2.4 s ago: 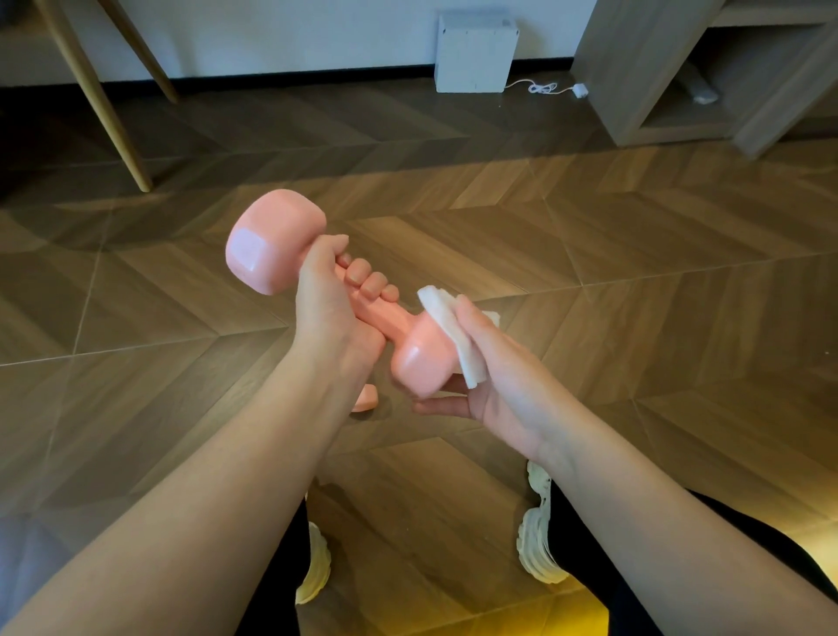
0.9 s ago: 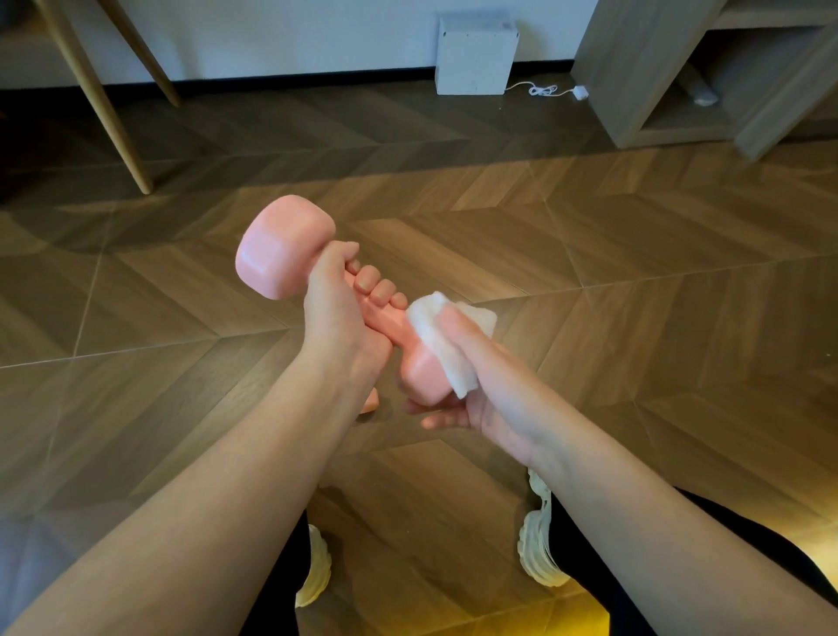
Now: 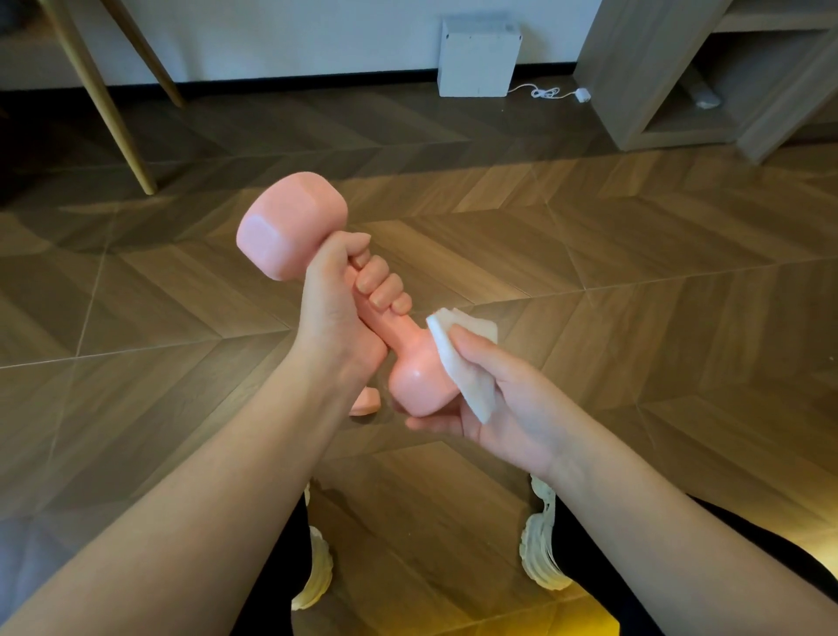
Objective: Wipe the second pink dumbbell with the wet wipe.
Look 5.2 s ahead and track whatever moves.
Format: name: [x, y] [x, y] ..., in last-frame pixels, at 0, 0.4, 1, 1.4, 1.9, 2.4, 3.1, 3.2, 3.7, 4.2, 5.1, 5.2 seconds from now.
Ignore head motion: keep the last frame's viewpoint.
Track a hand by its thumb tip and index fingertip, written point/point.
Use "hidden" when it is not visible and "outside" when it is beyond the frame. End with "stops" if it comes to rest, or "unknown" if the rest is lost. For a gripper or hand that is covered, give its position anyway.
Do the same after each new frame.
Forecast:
pink dumbbell: [365, 302] [379, 306] [388, 329] [389, 329] [386, 328] [390, 328] [391, 318] [394, 322] [395, 323] [400, 316] [403, 314] [406, 314]
white wet wipe: [461, 362] [461, 348] [457, 381] [457, 387] [463, 393] [461, 396] [462, 391] [448, 382] [462, 390] [453, 386] [450, 375] [440, 372]
left hand: [373, 243]/[353, 269] [389, 246]/[367, 271] [411, 273]/[388, 294] [410, 271]/[386, 289] [409, 269]/[384, 289] [418, 272]/[393, 290] [418, 267]/[395, 284] [425, 272]/[400, 290] [424, 266]/[406, 283] [417, 251]/[408, 278] [382, 210]/[422, 280] [384, 214]/[427, 280]
right hand: [442, 328]/[404, 338] [456, 320]/[470, 299] [438, 428]/[426, 363] [430, 418]/[429, 366] [424, 429]/[430, 364] [423, 438]/[432, 376] [445, 427]/[435, 370] [441, 431]/[418, 368] [422, 441]/[431, 374] [411, 432]/[431, 370] [411, 445]/[422, 377] [408, 449]/[413, 380]

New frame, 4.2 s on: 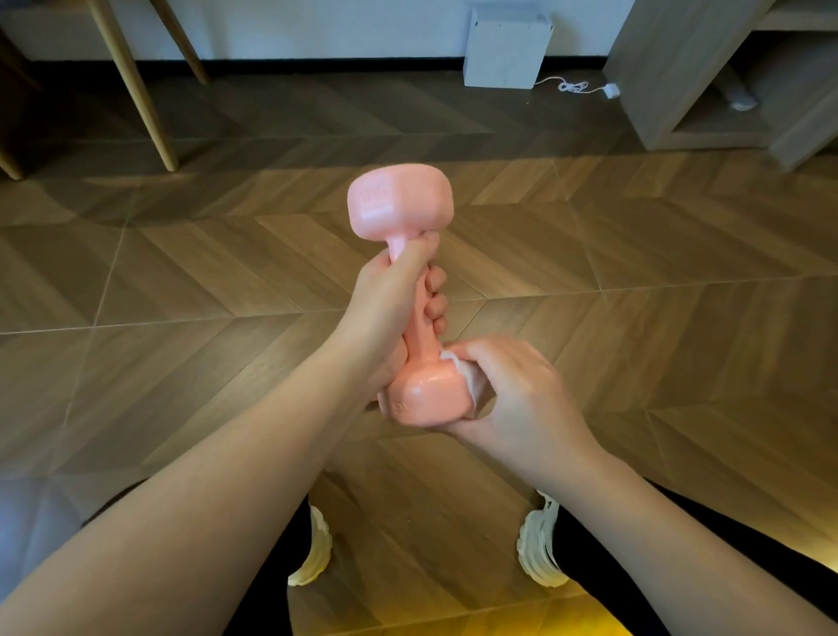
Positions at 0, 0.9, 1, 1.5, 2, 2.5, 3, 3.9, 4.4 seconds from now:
pink dumbbell: [418, 302] [422, 299] [426, 299] [433, 281] [421, 286] [419, 292] [422, 287] [427, 278] [428, 279]
white wet wipe: [467, 375] [466, 364] [455, 360] [474, 343] [469, 370] [450, 353] [468, 365] [484, 346] [479, 354]
left hand: [439, 237]/[429, 263] [409, 191]/[444, 265] [411, 195]/[448, 266] [413, 171]/[460, 252] [363, 173]/[451, 254] [354, 182]/[450, 256] [390, 196]/[448, 254] [363, 190]/[460, 229] [377, 181]/[456, 240]
right hand: [422, 418]/[445, 357] [422, 430]/[437, 363] [419, 435]/[428, 367] [457, 395]/[468, 352] [421, 407]/[451, 362] [417, 420]/[436, 365] [440, 400]/[456, 354] [437, 398]/[464, 345] [430, 395]/[462, 352]

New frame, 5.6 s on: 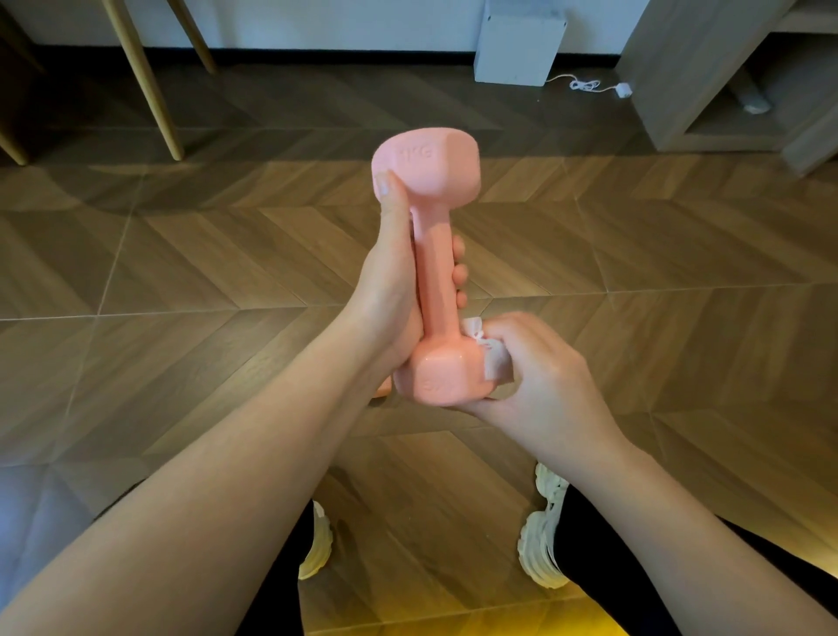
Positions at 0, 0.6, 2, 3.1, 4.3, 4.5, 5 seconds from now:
pink dumbbell: [436, 270] [447, 282] [448, 277] [445, 359] [453, 376] stops
white wet wipe: [491, 351] [496, 377] [496, 365] [534, 289] [534, 284] stops
left hand: [388, 168]/[467, 228] [403, 179]/[482, 241] [426, 181]/[485, 236] [498, 296]/[479, 347] [514, 329]/[483, 372] [521, 334]/[483, 371] [512, 331]/[476, 372]
right hand: [438, 392]/[470, 349] [433, 404]/[455, 362] [445, 405]/[473, 360] [535, 309]/[508, 283] [558, 305]/[511, 319] [558, 298]/[513, 313] [557, 301]/[535, 352]

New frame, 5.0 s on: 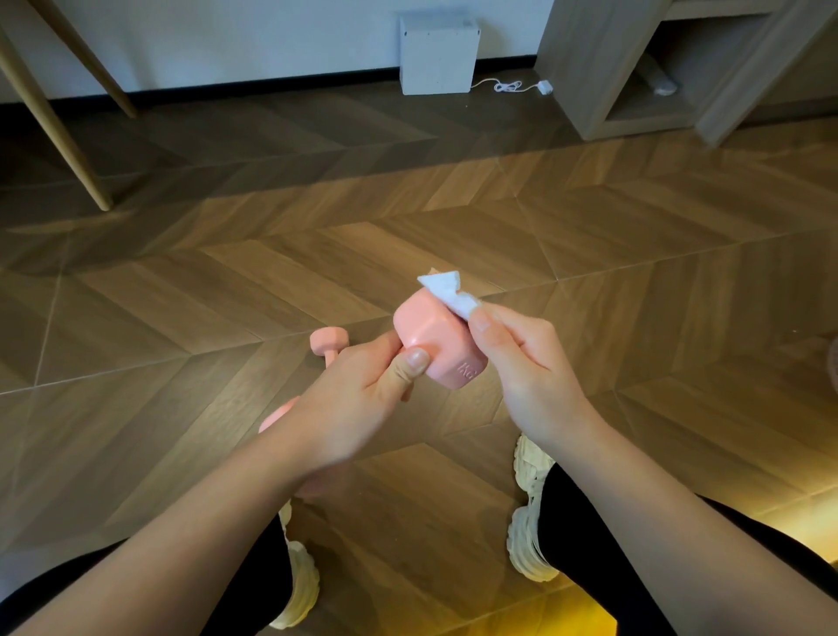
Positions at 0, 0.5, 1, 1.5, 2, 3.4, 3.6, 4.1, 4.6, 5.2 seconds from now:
pink dumbbell: [382, 396] [384, 393] [381, 385] [382, 379] [382, 366] [390, 371] [395, 382] [398, 388] [403, 402] [389, 388]
white wet wipe: [448, 292] [448, 298] [448, 297] [450, 292] [460, 277] [474, 296] [473, 282] [454, 303] [469, 289] [477, 290]
left hand: [429, 345]/[410, 388] [426, 338]/[417, 390] [421, 327]/[411, 375] [419, 313]/[413, 360] [420, 299]/[416, 351] [404, 299]/[410, 365] [419, 320]/[416, 378] [421, 309]/[436, 381] [434, 341]/[425, 399] [431, 339]/[417, 387]
right hand: [471, 307]/[460, 360] [472, 311]/[465, 361] [472, 305]/[466, 348] [472, 299]/[455, 333] [480, 296]/[440, 315] [493, 311]/[448, 322] [496, 304]/[455, 303] [482, 318]/[491, 346] [494, 305]/[455, 319] [486, 315]/[452, 333]

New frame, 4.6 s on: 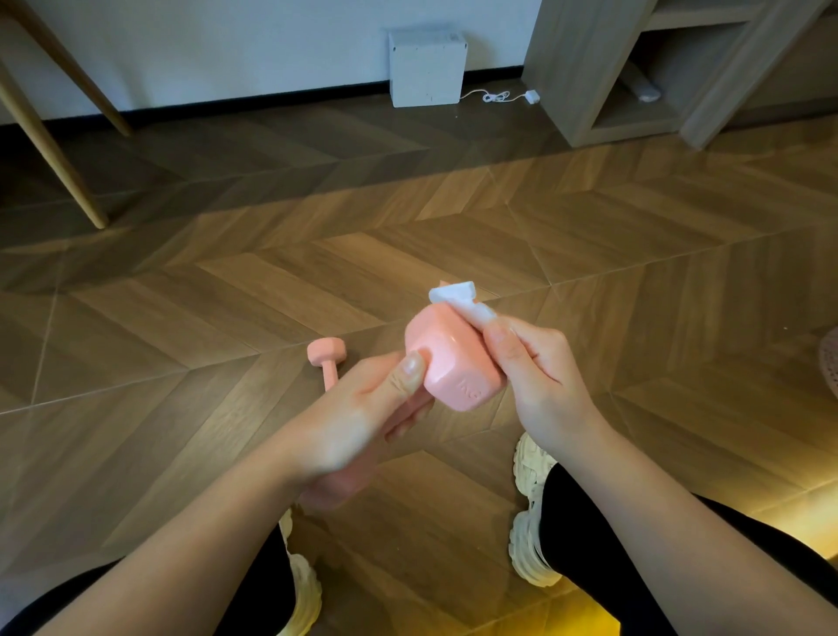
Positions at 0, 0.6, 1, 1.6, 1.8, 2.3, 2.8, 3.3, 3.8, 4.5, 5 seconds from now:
pink dumbbell: [399, 412] [385, 398] [372, 389] [310, 331] [288, 323] [292, 319] [292, 328] [298, 325] [310, 327] [301, 342] [301, 341]
white wet wipe: [460, 299] [469, 300] [469, 356] [422, 317] [405, 310] [420, 385] [433, 310] [393, 356] [406, 353] [389, 361] [392, 370]
left hand: [427, 351]/[421, 408] [424, 349]/[412, 397] [434, 397]/[397, 389] [312, 272]/[300, 294] [283, 273]/[268, 297] [291, 262]/[269, 295] [300, 276]/[277, 304] [306, 272]/[285, 300] [303, 269]/[294, 295] [296, 291]/[282, 315] [299, 290]/[284, 313]
right hand: [485, 314]/[447, 329] [478, 323]/[445, 342] [419, 373]/[423, 363] [393, 343]/[377, 336] [382, 347]/[374, 324] [399, 356]/[384, 351] [461, 311]/[426, 308] [373, 338]/[369, 327] [393, 321]/[371, 333] [366, 335]/[359, 345] [385, 332]/[357, 354]

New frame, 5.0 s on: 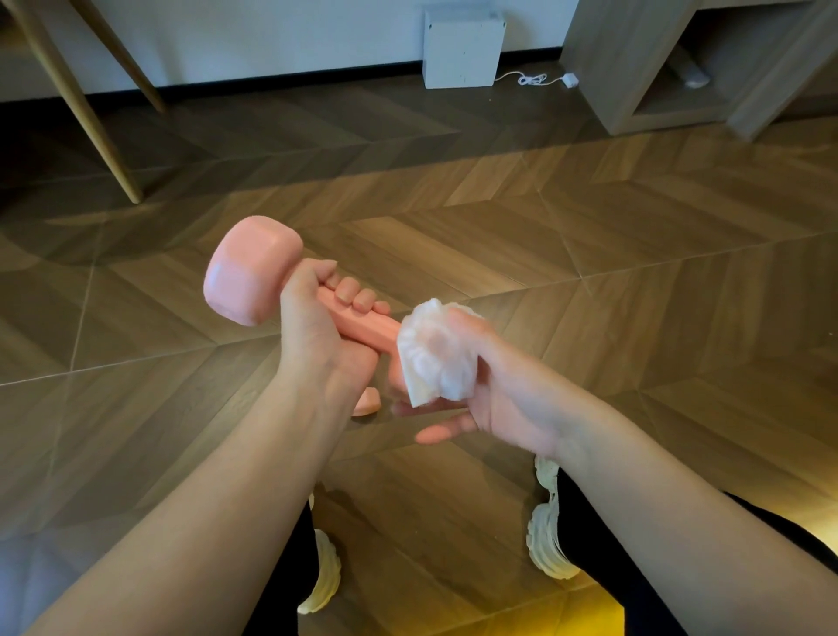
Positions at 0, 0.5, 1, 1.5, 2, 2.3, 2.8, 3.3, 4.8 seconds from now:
pink dumbbell: [343, 317] [342, 321] [353, 313] [355, 318] [360, 319] [352, 316] [348, 321] [355, 315] [360, 307]
white wet wipe: [436, 351] [444, 360] [445, 353] [442, 355] [435, 361] [436, 363] [450, 354] [453, 351] [472, 337]
left hand: [342, 267]/[329, 289] [341, 271]/[324, 291] [349, 265]/[339, 285] [320, 234]/[340, 283] [341, 244]/[348, 288] [338, 250]/[340, 288] [333, 253]/[332, 291] [348, 254]/[342, 289] [351, 243]/[350, 277]
right hand: [435, 311]/[398, 334] [415, 361]/[399, 339] [415, 357]/[419, 309] [415, 352]/[405, 325] [408, 348]/[417, 320] [408, 372]/[408, 325] [423, 339]/[396, 346] [425, 351]/[407, 340] [452, 301]/[427, 295]

